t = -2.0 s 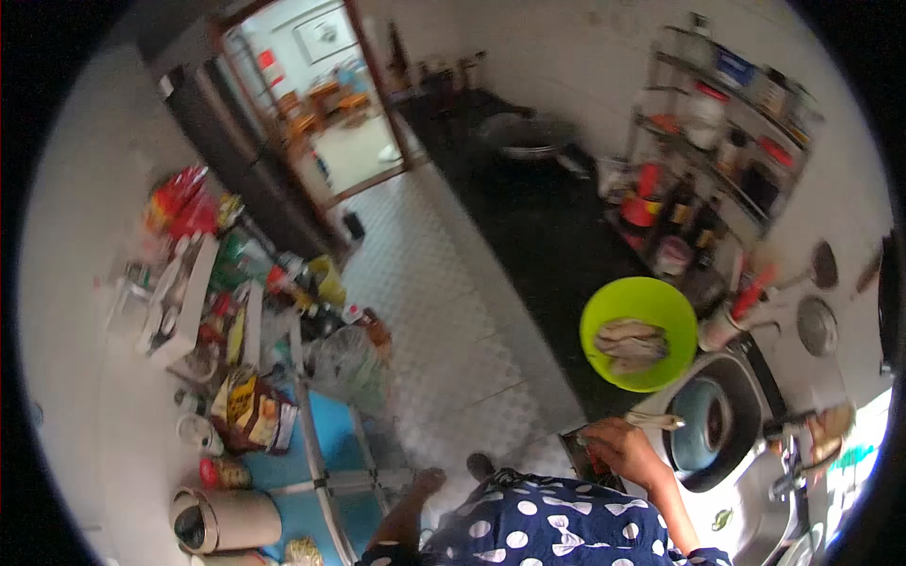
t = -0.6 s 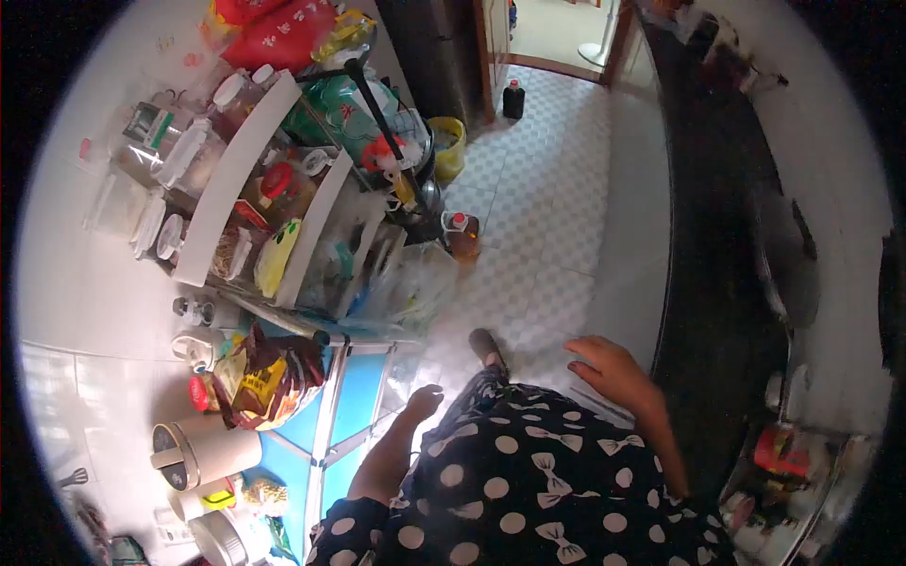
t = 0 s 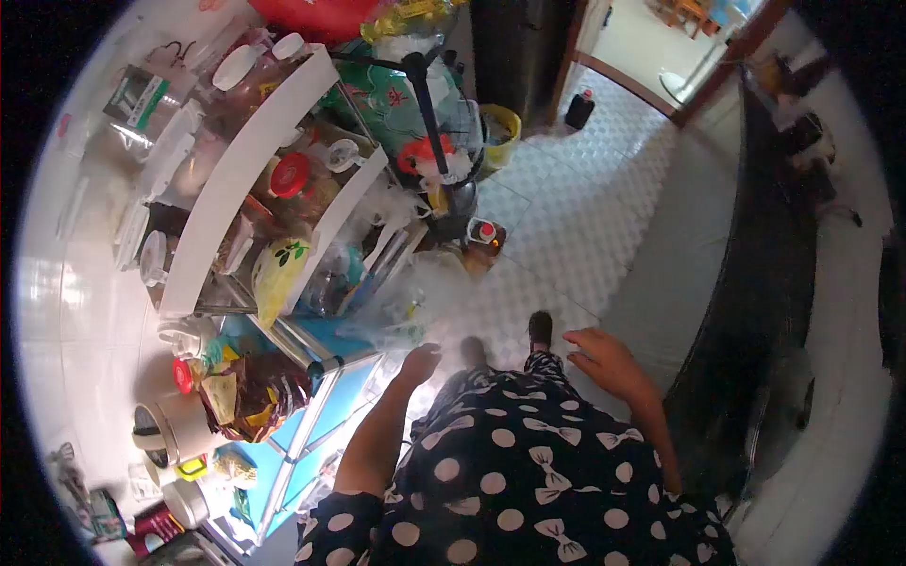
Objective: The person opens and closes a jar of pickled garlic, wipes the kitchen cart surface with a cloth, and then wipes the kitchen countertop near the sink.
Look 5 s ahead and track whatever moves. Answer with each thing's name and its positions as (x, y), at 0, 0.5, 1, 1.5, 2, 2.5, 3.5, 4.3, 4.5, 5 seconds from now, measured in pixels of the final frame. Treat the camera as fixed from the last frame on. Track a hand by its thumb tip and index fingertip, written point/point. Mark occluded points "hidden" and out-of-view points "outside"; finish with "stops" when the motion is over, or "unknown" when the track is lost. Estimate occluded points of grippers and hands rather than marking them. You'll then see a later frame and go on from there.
left hand: (438, 360)/(437, 355) (457, 369)/(454, 361) (446, 383)/(443, 377) (457, 350)/(454, 347) (548, 230)/(542, 229) (470, 324)/(467, 323) (449, 386)/(448, 383) (299, 399)/(301, 422) (295, 389)/(295, 416) (302, 386)/(291, 417)
right hand: (573, 359)/(569, 338) (580, 266)/(571, 252) (548, 282)/(541, 273) (574, 238)/(568, 232) (609, 187)/(600, 181) (589, 196)/(577, 189) (516, 245)/(505, 239) (493, 238)/(478, 233) (495, 227)/(482, 224) (477, 237)/(469, 232)

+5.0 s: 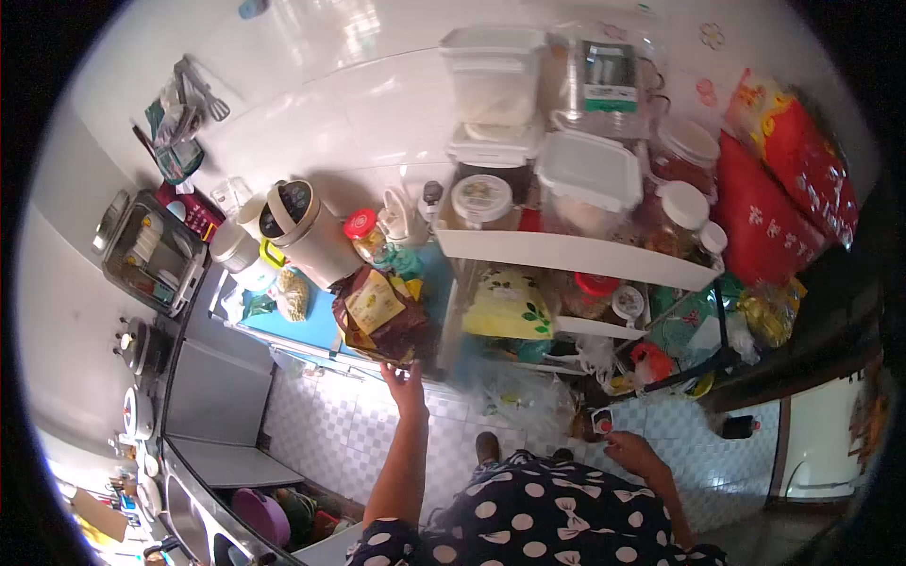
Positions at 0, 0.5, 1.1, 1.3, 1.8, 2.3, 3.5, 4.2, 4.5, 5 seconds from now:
brown and yellow snack bag: (382, 314) (382, 314) (382, 314) (382, 314) (388, 315) (385, 311) (297, 311) stops
small bottle with teal flip cap: (403, 263) (403, 263) (403, 263) (403, 263) (403, 263) (403, 263) (403, 263) (409, 267) (413, 274) (423, 276)
left hand: (418, 364)/(382, 358) (413, 364)/(393, 347) (409, 370)/(396, 355) (392, 377)/(371, 349) (334, 330)/(342, 315) (333, 279)/(337, 265) (248, 307)/(261, 302) (249, 334)/(262, 330) stops
right hand: (607, 451)/(608, 440) (536, 436)/(539, 425) (516, 420)/(514, 401) (470, 411)/(468, 373) (383, 347)/(411, 296) (390, 332)/(407, 298) (387, 283)/(411, 245) (405, 281)/(418, 247) (405, 287)/(424, 255) (410, 287)/(439, 256)

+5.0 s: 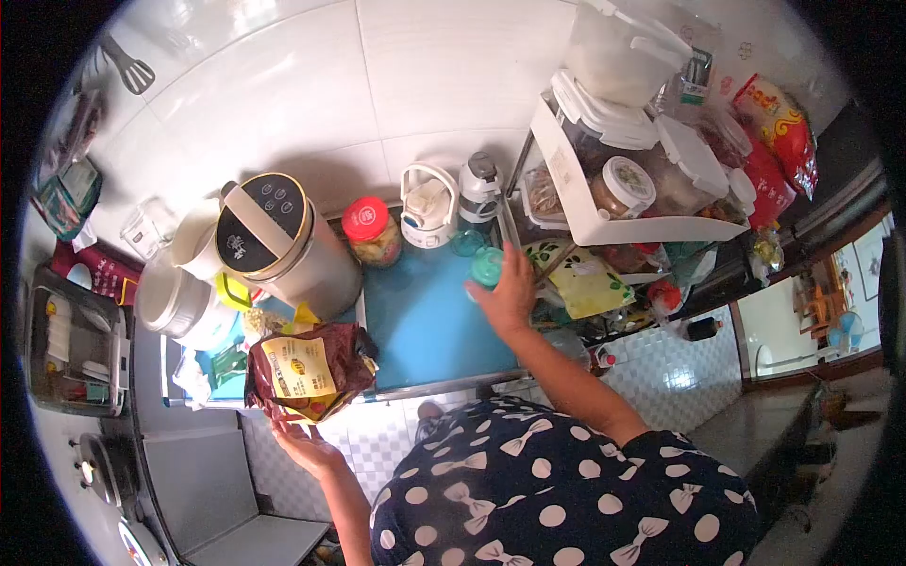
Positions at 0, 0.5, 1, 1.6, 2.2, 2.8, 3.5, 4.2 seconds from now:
small bottle with teal flip cap: (487, 269) (484, 275) (482, 279) (473, 286) (467, 283) (485, 243) (480, 247) (475, 252)
glass jar of pickled garlic: (374, 238) (374, 238) (374, 238) (374, 238) (374, 238) (374, 238) (370, 246) (415, 332)
red jar lid: (365, 218) (365, 218) (365, 218) (365, 218) (365, 218) (365, 218) (354, 229) (403, 306)
left hand: (271, 430)/(272, 410) (393, 406)/(398, 398) (500, 304)/(459, 261) (484, 305)/(451, 255) (484, 303)/(457, 266) (485, 285)/(464, 257) (415, 383)/(410, 369) (363, 330)/(414, 309)
right hand: (473, 285)/(508, 243) (472, 297)/(507, 244) (474, 242)/(477, 228) (486, 300)/(468, 271) (488, 308)/(474, 275) (431, 280)/(417, 227) (359, 250)/(349, 215) (408, 335)/(377, 284)

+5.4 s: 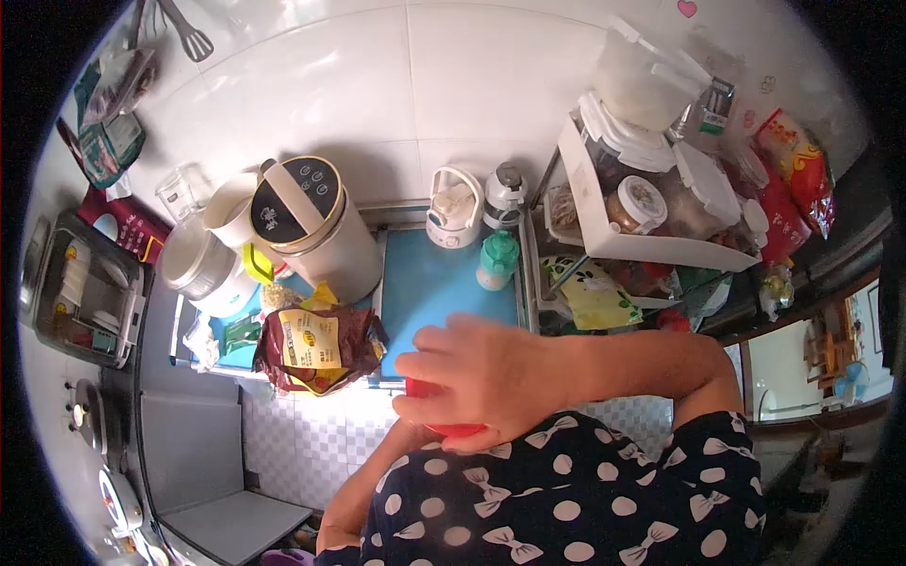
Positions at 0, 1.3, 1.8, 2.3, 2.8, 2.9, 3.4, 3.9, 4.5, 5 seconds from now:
glass jar of pickled garlic: (436, 410) (481, 397) (466, 404) (441, 375) (443, 356) (436, 348) (419, 327) (422, 310) (406, 293) (389, 300)
red jar lid: (444, 406) (537, 332) (496, 319) (461, 352) (454, 340) (442, 326) (416, 306) (425, 283) (407, 257) (386, 262)
left hand: (431, 339)/(469, 332) (426, 325)/(471, 331) (415, 329)/(459, 330) (431, 330)/(455, 319) (418, 318)/(449, 301) (410, 315)/(443, 297) (385, 311)/(416, 288) (375, 303)/(417, 276) (347, 286)/(403, 261) (339, 292)/(384, 265)
right hand: (451, 440)/(415, 410) (564, 341)/(522, 311) (531, 359)/(469, 309) (468, 402)/(415, 353) (460, 376)/(403, 343) (447, 358)/(401, 317) (406, 318)/(392, 281) (419, 314)/(382, 265) (405, 303)/(340, 246) (372, 281)/(342, 241)

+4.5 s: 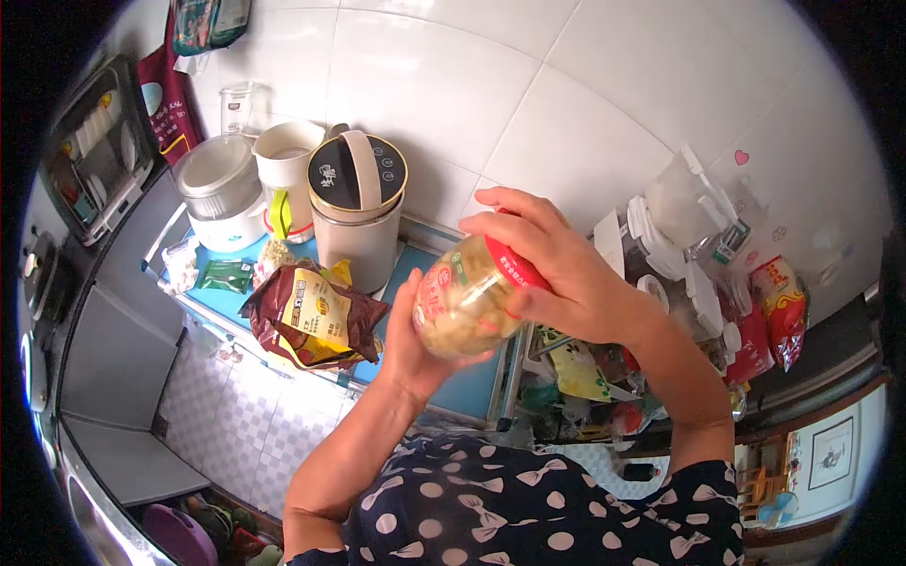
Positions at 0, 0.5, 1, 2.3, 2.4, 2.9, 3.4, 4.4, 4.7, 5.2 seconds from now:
glass jar of pickled garlic: (470, 297) (445, 298) (456, 256) (357, 179) (364, 180) (421, 138) (396, 192) (423, 268) (418, 267) (422, 253)
red jar lid: (518, 263) (483, 262) (513, 190) (399, 22) (406, 22) outside (461, 73) (424, 238) stops
left hand: (411, 270)/(466, 271) (396, 273)/(442, 267) (391, 250)/(453, 249) (274, 202)/(349, 165) (285, 191)/(365, 163) (299, 165)/(433, 151) (318, 178)/(399, 166) (315, 426)/(319, 424) (291, 499)/(291, 498) (278, 507)/(282, 505)
right hand: (502, 299)/(477, 227) (466, 271)/(461, 225) (523, 128)/(444, 156) (337, 31)/(298, 26) (323, 53)/(309, 22) outside/(406, 7) (401, 113)/(406, 51) (411, 252)/(420, 222) (408, 252)/(417, 226) (411, 243)/(418, 217)

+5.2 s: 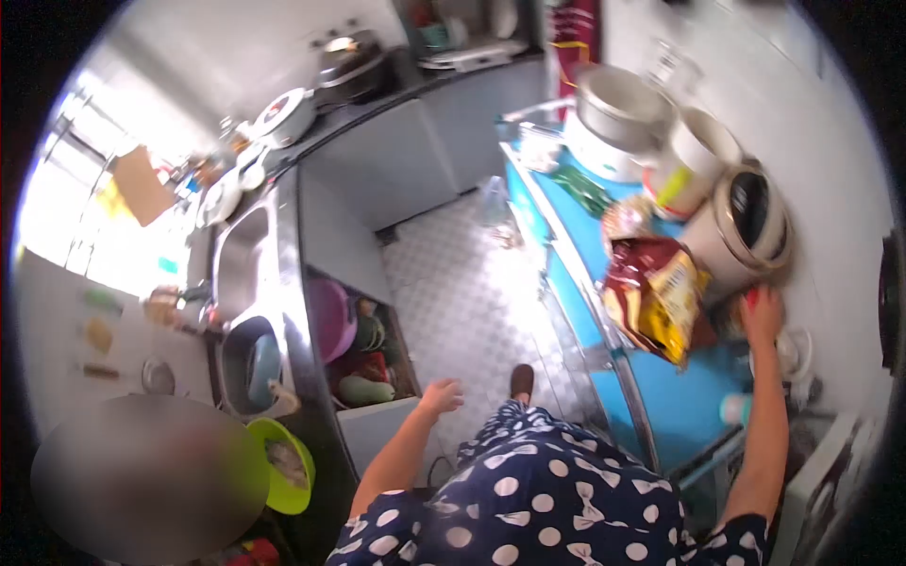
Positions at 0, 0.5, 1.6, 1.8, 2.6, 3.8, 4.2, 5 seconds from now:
pink and white cloth: (283, 400) hidden hidden hidden (636, 366) (665, 377) (695, 416) (698, 353)
left hand: (455, 382)/(458, 382) (281, 334)/(288, 331) (326, 280)/(325, 270) (334, 259)/(337, 242) (530, 406)/(546, 398) (489, 375)/(497, 367) (488, 379)/(494, 372) (500, 385)/(506, 377)
right hand: (745, 300)/(762, 285) (761, 303)/(778, 279) (701, 399)/(717, 391) (608, 389)/(607, 375) (628, 392)/(645, 373) (667, 403)/(682, 389) (695, 423)/(713, 419) (708, 356)/(720, 347)

